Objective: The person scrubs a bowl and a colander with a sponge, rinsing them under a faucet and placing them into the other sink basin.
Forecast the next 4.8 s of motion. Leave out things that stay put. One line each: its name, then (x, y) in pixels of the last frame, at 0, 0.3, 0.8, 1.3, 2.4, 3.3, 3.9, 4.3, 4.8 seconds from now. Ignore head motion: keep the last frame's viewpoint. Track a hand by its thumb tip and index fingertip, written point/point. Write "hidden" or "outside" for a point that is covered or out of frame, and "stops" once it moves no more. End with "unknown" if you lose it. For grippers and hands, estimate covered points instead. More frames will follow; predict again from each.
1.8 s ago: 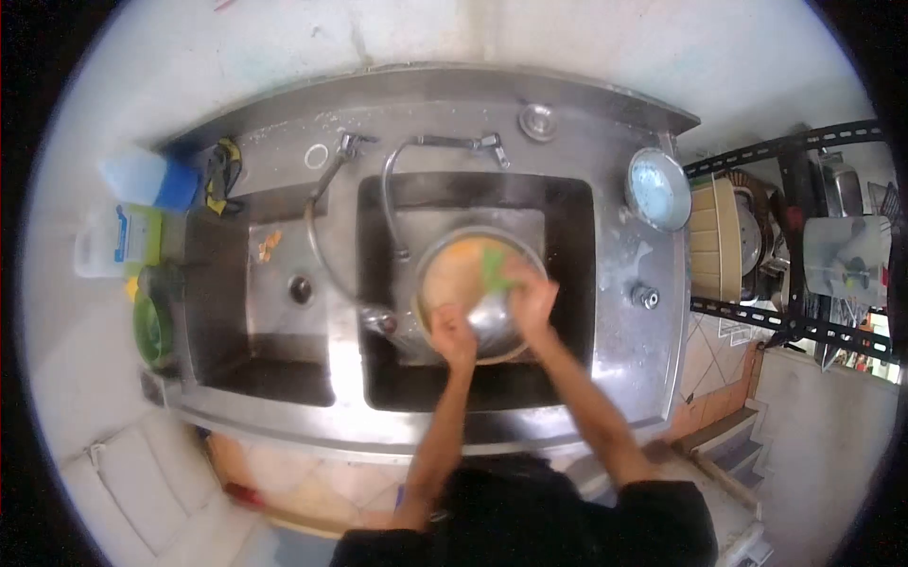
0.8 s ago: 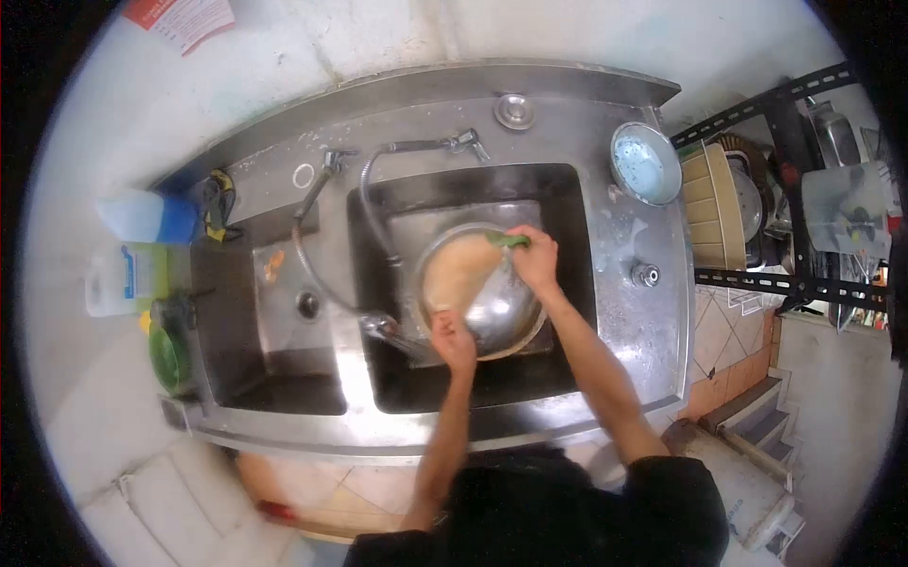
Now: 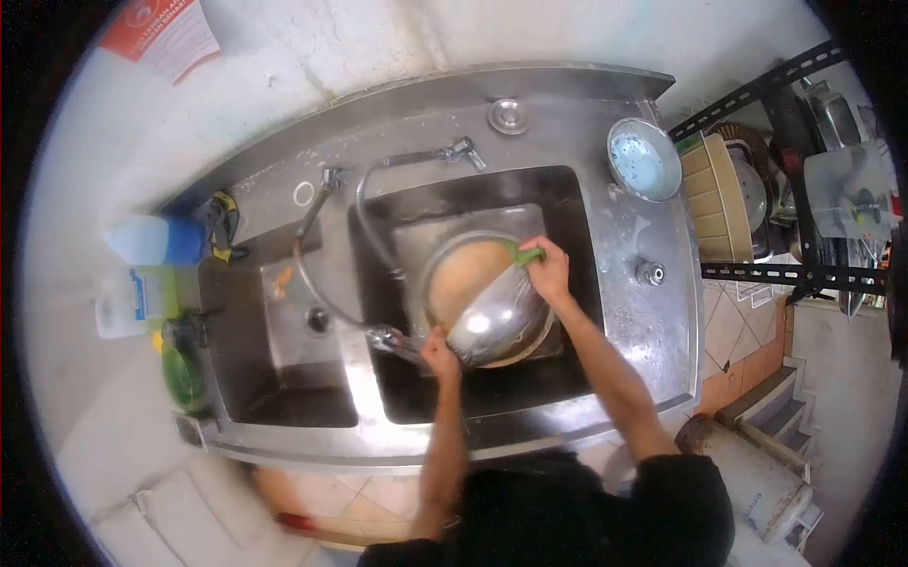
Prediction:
green sponge: (524, 254) (504, 262) (479, 300) (469, 282) (498, 244) (491, 246) (462, 295) (519, 246) (540, 254)
left hand: (436, 324)/(446, 324) (472, 283)/(468, 293) (450, 294)/(455, 303) (443, 305)/(448, 312) (450, 303)/(459, 308) (458, 313)/(469, 328) (448, 318)/(461, 326) (460, 327)/(471, 346) (454, 329)/(461, 344)
right hand: (531, 249)/(524, 242) (520, 273)/(510, 258) (496, 300)/(486, 301) (486, 286)/(476, 283) (506, 258)/(495, 246) (507, 254)/(496, 241) (489, 296)/(473, 284) (528, 250)/(522, 237) (546, 258)/(540, 245)

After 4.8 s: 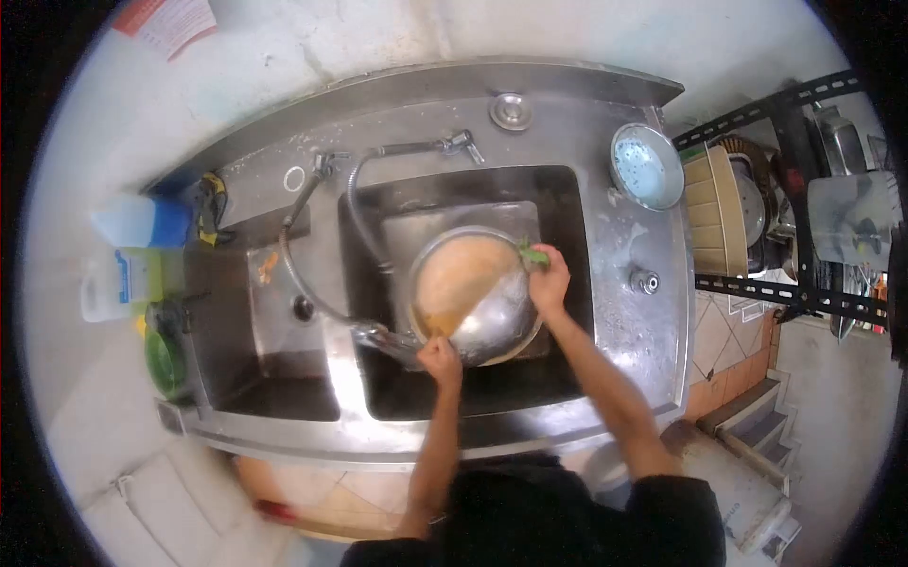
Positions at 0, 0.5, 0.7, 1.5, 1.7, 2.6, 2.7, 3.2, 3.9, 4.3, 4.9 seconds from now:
green sponge: (533, 255) (457, 314) (506, 260) (473, 274) (447, 306) (471, 277) (441, 294) (532, 237) (464, 321) (483, 316) (493, 315)
steel mesh colander: (495, 313) (492, 296) (485, 309) (487, 305) (487, 294) (482, 305) (482, 287) (491, 311) (453, 301) (446, 323) (442, 329)
left hand: (442, 327)/(448, 343) (444, 315)/(449, 328) (437, 320)/(442, 332) (445, 297)/(451, 303) (414, 308)/(438, 301) (444, 300)/(449, 308) (443, 300)/(447, 300) (448, 325)/(452, 328) (402, 310)/(424, 315) (389, 335)/(408, 332) (381, 340)/(402, 334)
right hand: (540, 259)/(535, 245) (498, 295)/(482, 288) (522, 269)/(509, 250) (482, 291)/(473, 278) (474, 310)/(462, 307) (480, 276)/(470, 265) (474, 302)/(464, 298) (543, 252)/(536, 225) (485, 309)/(480, 302) (497, 315)/(491, 310) (509, 321)/(500, 308)

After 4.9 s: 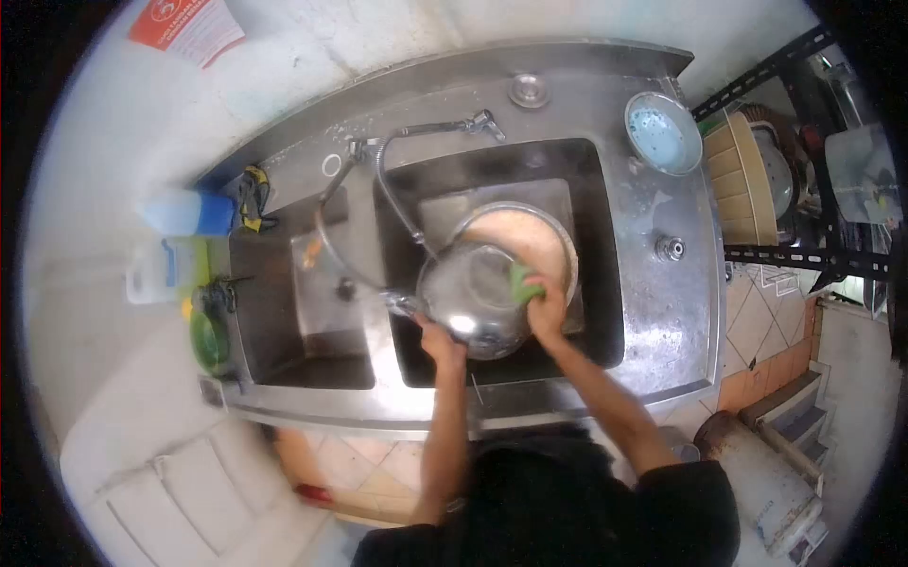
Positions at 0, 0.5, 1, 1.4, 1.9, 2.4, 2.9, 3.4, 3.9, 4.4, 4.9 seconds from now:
green sponge: (522, 283) (509, 220) (527, 217) (521, 251) (522, 293) (527, 284) (500, 248) (523, 302) (547, 317) (518, 325) (588, 247)
steel mesh colander: (474, 299) (476, 280) (477, 278) (500, 282) (501, 298) (491, 298) (496, 280) (484, 277) (495, 280) (517, 284) (500, 280)
left hand: (415, 309)/(436, 305) (423, 310)/(450, 310) (410, 314)/(431, 299) (442, 310)/(464, 294) (442, 321)/(464, 304) (435, 316)/(462, 308) (479, 281)/(482, 275) (471, 273)/(478, 270) (472, 285)/(475, 284) (464, 298)/(474, 289) (465, 329)/(465, 336)
right hand: (537, 290)/(528, 276) (516, 233)/(507, 219) (533, 218)/(526, 212) (538, 253)/(530, 248) (538, 281)/(533, 278) (547, 297)/(535, 282) (522, 252)/(505, 238) (533, 309)/(522, 286) (537, 315)/(536, 301) (521, 319)/(518, 303) (575, 247)/(581, 229)

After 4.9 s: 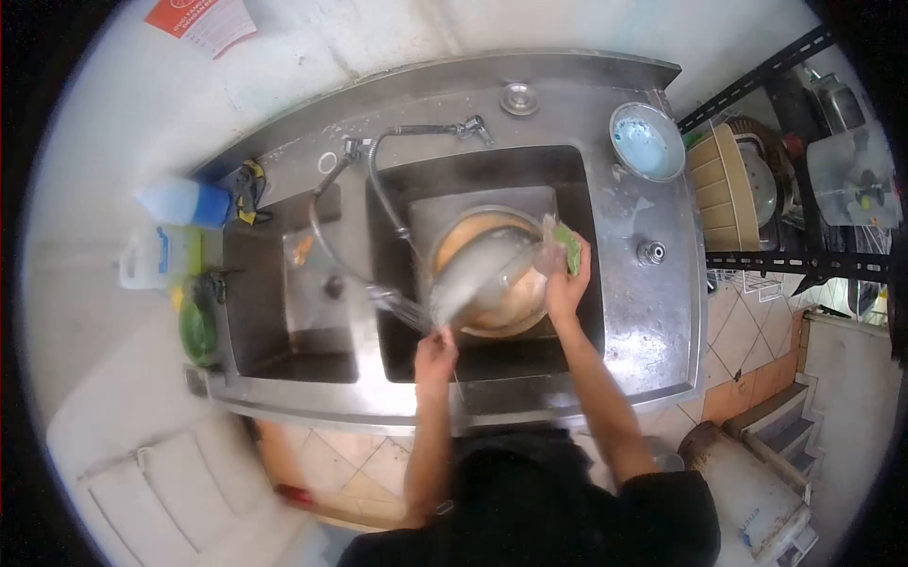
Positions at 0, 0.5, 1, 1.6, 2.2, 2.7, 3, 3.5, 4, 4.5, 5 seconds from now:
green sponge: (569, 247) (471, 234) (503, 216) (452, 250) (483, 222) (419, 293) (422, 289) (474, 242) (511, 230) (471, 225) (448, 222)
steel mesh colander: (484, 279) (456, 279) (478, 274) (476, 286) (474, 290) (473, 296) (482, 296) (476, 301) (479, 287) (481, 283) (457, 279)
left hand: (448, 326)/(448, 333) (436, 275)/(414, 249) (457, 284)/(449, 247) (440, 301)/(432, 269) (443, 321)/(423, 292) (421, 298)/(424, 277) (431, 303)/(428, 275) (431, 300)/(419, 276) (443, 300)/(435, 267) (448, 305)/(434, 273) (447, 302)/(437, 266)
right hand: (556, 247)/(562, 230) (486, 237)/(469, 212) (497, 223)/(494, 203) (460, 240)/(452, 224) (486, 230)/(485, 208) (421, 283)/(409, 273) (436, 269)/(429, 255) (455, 251)/(452, 236) (495, 240)/(500, 229) (466, 238)/(466, 222) (460, 233)/(453, 208)

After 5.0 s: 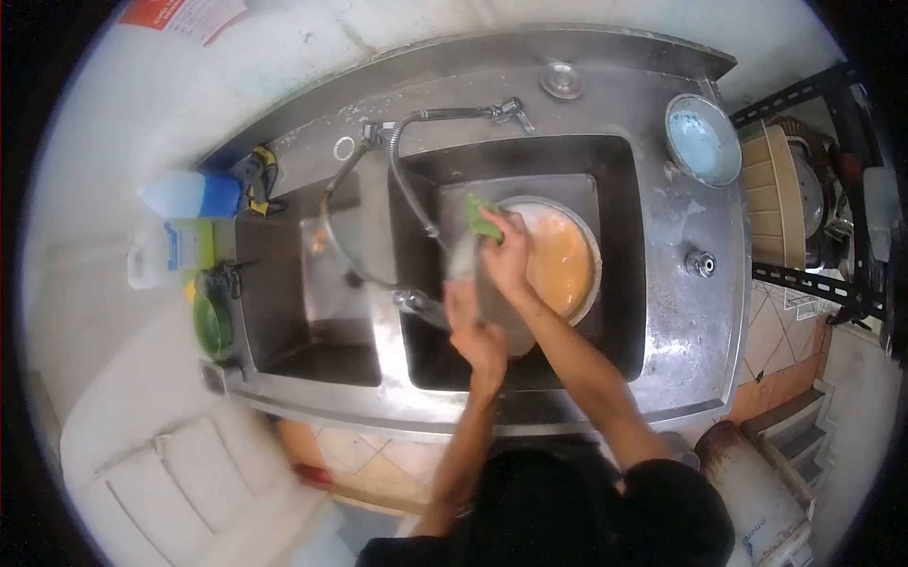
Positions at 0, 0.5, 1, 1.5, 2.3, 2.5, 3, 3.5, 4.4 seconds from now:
green sponge: (482, 220) (482, 230) (438, 297) (460, 265) (463, 247) (438, 277) (439, 275) (481, 248) (673, 126)
steel mesh colander: (492, 286) (490, 304) (494, 286) (507, 309) (496, 307) (492, 303) (495, 299) (497, 293) (534, 279)
left hand: (481, 313)/(471, 273) (456, 311)/(429, 278) (463, 306)/(443, 283) (459, 330)/(443, 299) (454, 320)/(437, 290) (453, 321)/(440, 289) (460, 315)/(454, 287) (458, 310)/(457, 291) (486, 287)/(465, 256)
right hand: (496, 232)/(489, 204) (490, 234)/(487, 213) (449, 294)/(440, 275) (467, 264)/(460, 243) (476, 250)/(462, 236) (456, 270)/(442, 254) (459, 263)/(448, 253) (480, 257)/(479, 242) (664, 155)/(661, 148)

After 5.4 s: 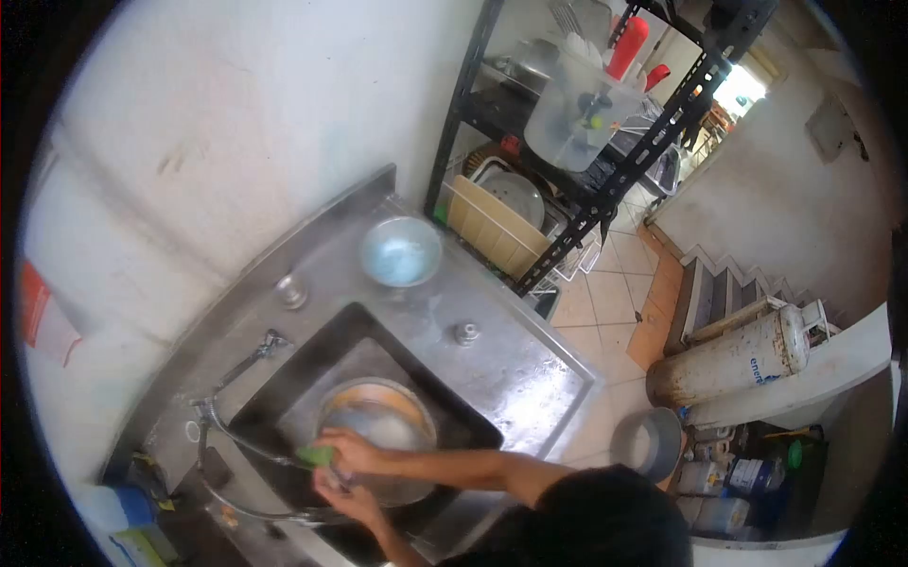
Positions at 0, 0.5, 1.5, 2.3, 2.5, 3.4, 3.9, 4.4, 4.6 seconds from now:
green sponge: (315, 455) (338, 411) (343, 409) (315, 434) (331, 414) (330, 416) (343, 415) (356, 419) (329, 419)
steel mesh colander: (376, 454) (382, 457) (381, 455) (377, 462) (376, 458) (379, 462) (382, 461) (371, 470) (360, 467)
left hand: (348, 471)/(323, 466) (356, 486)/(330, 469) (362, 478)/(337, 475) (360, 485)/(341, 480) (359, 486)/(341, 479) (364, 483)/(346, 480) (363, 485)/(352, 484) (367, 502)/(356, 503) (348, 500)/(321, 486)
right hand: (336, 442)/(315, 432) (348, 426)/(333, 415) (350, 420)/(330, 399) (337, 444)/(312, 430) (341, 431)/(320, 416) (348, 436)/(326, 411) (351, 417)/(334, 404) (357, 427)/(349, 411) (334, 426)/(320, 413)

